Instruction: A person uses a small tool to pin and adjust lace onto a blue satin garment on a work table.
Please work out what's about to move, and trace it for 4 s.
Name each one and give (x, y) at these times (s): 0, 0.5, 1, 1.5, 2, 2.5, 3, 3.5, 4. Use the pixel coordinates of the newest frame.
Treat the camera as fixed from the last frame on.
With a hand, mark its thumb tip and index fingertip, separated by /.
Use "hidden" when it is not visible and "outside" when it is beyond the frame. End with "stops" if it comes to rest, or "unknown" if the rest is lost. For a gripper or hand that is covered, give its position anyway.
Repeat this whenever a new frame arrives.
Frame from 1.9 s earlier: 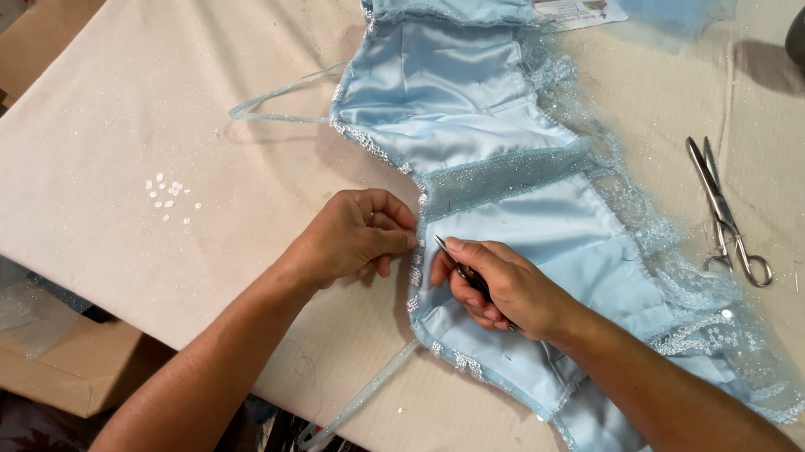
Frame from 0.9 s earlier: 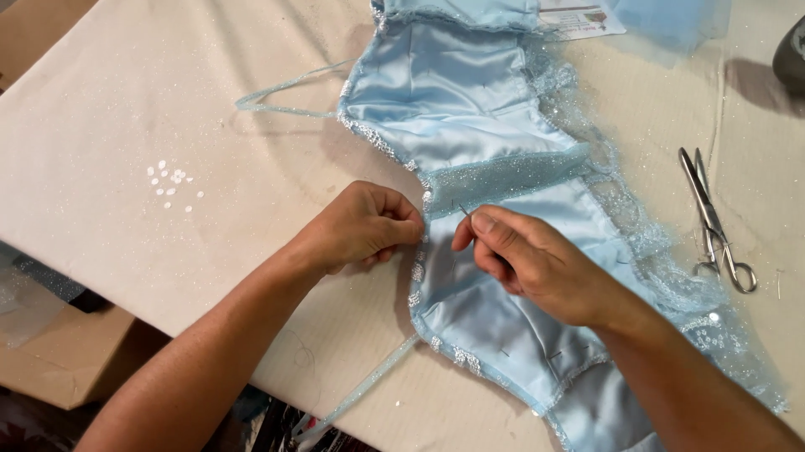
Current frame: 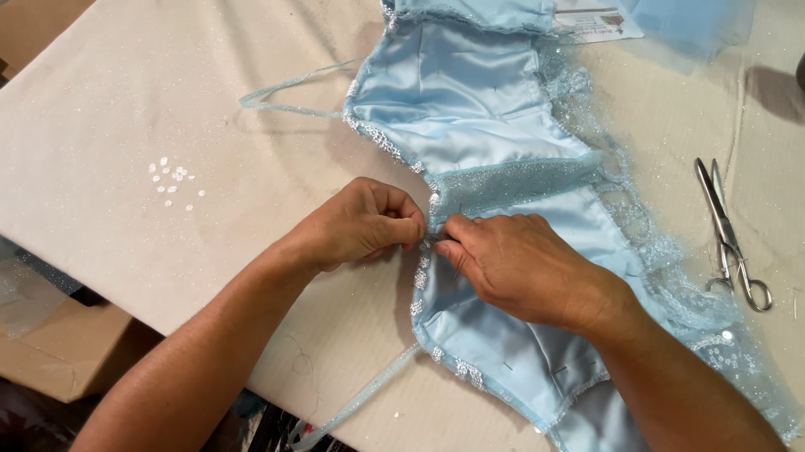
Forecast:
small black thread snips: (444, 237) (444, 241) (451, 233) (463, 217) (458, 231) (442, 247) (444, 246) (459, 238) (446, 244)
left hand: (418, 234)/(410, 243) (421, 235)/(413, 244) (376, 202)/(381, 208) (210, 164)/(234, 132) (411, 245)/(415, 261) (403, 243)/(403, 254) (410, 250)/(414, 263) (410, 247)/(410, 262) (408, 243)/(409, 257)
right hand: (445, 248)/(472, 263) (447, 251)/(474, 266) (450, 243)/(475, 264) (461, 226)/(493, 251) (456, 242)/(490, 263) (442, 260)/(469, 269) (445, 260)/(475, 269) (459, 251)/(492, 265) (446, 258)/(472, 266)

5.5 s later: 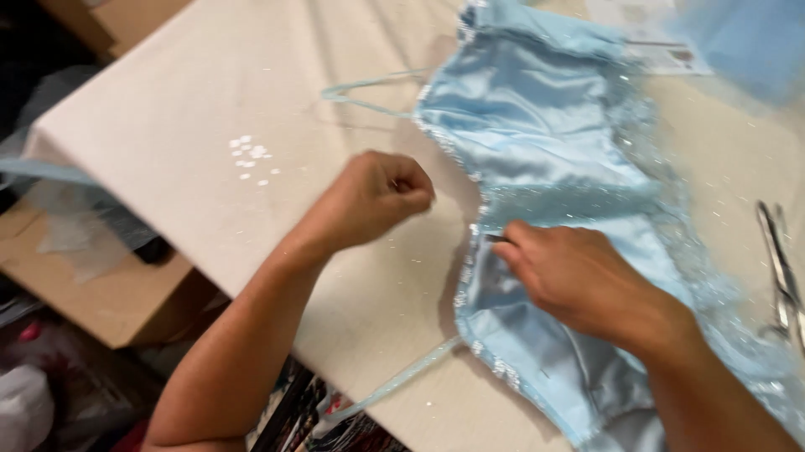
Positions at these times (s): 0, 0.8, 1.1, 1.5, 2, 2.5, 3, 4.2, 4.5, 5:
light blue satin bodice with lace: (575, 220) (575, 220) (575, 220) (575, 220) (580, 216) (585, 215) (591, 214) (601, 220) (601, 221) (596, 228)
small black thread snips: (501, 239) (532, 217) (545, 218) (546, 221) (545, 224) (541, 223) (539, 230) (542, 246) (542, 247) (499, 258)
left hand: (427, 198)/(430, 208) (272, 140)/(283, 140) (432, 238)/(438, 231) (452, 263)/(467, 239) (449, 256)/(471, 250) (463, 246)/(463, 256) (480, 252)/(474, 252) (484, 262)/(473, 264) (471, 259)/(459, 268) (465, 247)/(462, 259)
right hand: (497, 250)/(523, 274) (528, 231)/(557, 260) (538, 226)/(567, 261) (535, 232)/(579, 261) (534, 234)/(581, 262) (532, 234)/(574, 263) (528, 243)/(570, 268) (528, 258)/(578, 282) (530, 258)/(579, 282) (495, 270)/(528, 287)

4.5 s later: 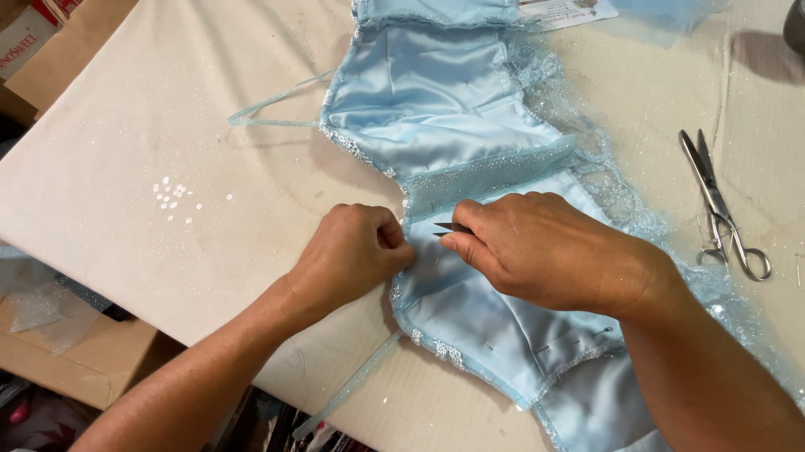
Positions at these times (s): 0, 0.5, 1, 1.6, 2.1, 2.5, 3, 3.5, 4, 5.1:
small black thread snips: (457, 230) (426, 248) (429, 245) (450, 221) (452, 211) (452, 211) (451, 216) (422, 224) stops
left hand: (402, 255)/(390, 266) (396, 244)/(394, 256) (389, 236)/(389, 250) (202, 204)/(204, 212) (240, 184)/(238, 194) (402, 225)/(367, 246) (385, 228)/(384, 244) (398, 229)/(395, 230) (403, 231)/(398, 231) (404, 226)/(397, 228)
right hand: (448, 243)/(497, 256) (424, 261)/(461, 270) (430, 257)/(464, 268) (444, 234)/(490, 251) (447, 226)/(488, 247) (447, 225)/(489, 245) (444, 229)/(488, 249) (419, 237)/(450, 242) (417, 236)/(446, 242) (417, 231)/(445, 240)

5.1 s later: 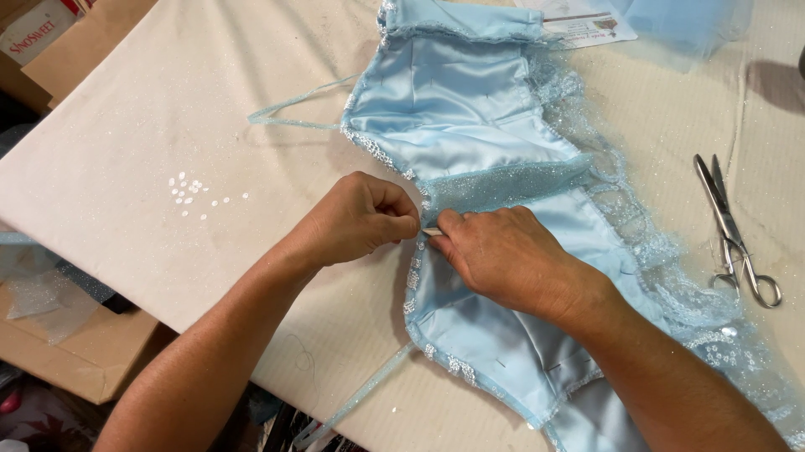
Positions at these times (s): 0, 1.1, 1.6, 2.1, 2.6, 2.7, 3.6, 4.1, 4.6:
small black thread snips: (435, 231) (451, 213) (440, 227) (436, 230) (437, 232) (436, 232) (431, 232) (434, 230) (456, 205)
left hand: (421, 232)/(413, 233) (343, 206)/(345, 212) (417, 230)/(415, 234) (410, 228)/(411, 237) (406, 229)/(408, 242) (406, 227)/(404, 242) (405, 226)/(405, 241) (386, 215)/(389, 220) (212, 203)/(232, 203)
right hand: (435, 237)/(459, 248) (448, 221)/(478, 237) (443, 234)/(466, 246) (436, 237)/(461, 247) (436, 238)/(461, 247) (435, 239)/(459, 246) (432, 240)/(454, 247) (435, 235)/(457, 242) (457, 217)/(482, 230)

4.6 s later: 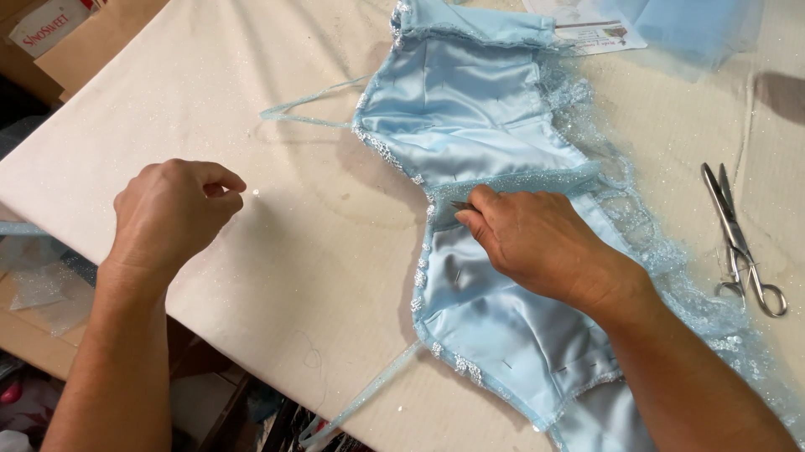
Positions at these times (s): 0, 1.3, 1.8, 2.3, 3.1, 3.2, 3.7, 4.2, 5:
light blue satin bodice with lace: (528, 198) (509, 238) (493, 217) (494, 221) (507, 216) (508, 216) stops
small black thread snips: (464, 206) (429, 380) (493, 260) (494, 205) (464, 229) (461, 233) (459, 236) (460, 236) (435, 237)
left hand: (222, 197)/(241, 198) (421, 181)/(406, 206) (413, 192)/(410, 219) (407, 237)/(408, 233) (412, 228)/(414, 239) (412, 228)/(414, 238) (404, 235)/(403, 242) (412, 232)/(411, 238) (409, 235)/(409, 244)
right hand: (464, 218)/(490, 232) (460, 396)/(463, 377) (450, 291)/(471, 287) (482, 225)/(497, 227) (454, 242)/(489, 249) (450, 247)/(483, 251) (448, 248)/(489, 253) (449, 252)/(487, 252) (436, 248)/(460, 245)

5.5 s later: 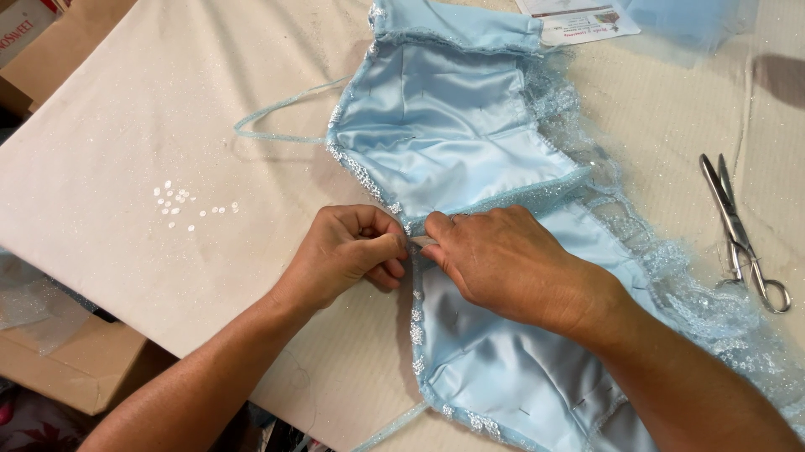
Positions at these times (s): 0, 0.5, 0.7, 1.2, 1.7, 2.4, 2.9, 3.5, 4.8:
small black thread snips: (428, 242) (427, 241) (446, 223) (457, 221) (451, 240) (451, 237) (446, 241) (443, 240) (434, 250)
left hand: (404, 242)/(403, 251) (400, 239)/(401, 249) (314, 211)/(316, 214) (304, 229)/(311, 202) (414, 257)/(410, 257) (408, 238)/(399, 253) (409, 239)/(400, 252) (408, 241)/(400, 252) (395, 264)/(401, 268)
right hand: (430, 252)/(455, 248) (429, 252)/(455, 251) (445, 238)/(472, 244) (455, 239)/(486, 243) (444, 257)/(481, 258) (445, 254)/(482, 255) (441, 256)/(473, 255) (437, 258)/(471, 255) (430, 266)/(458, 260)

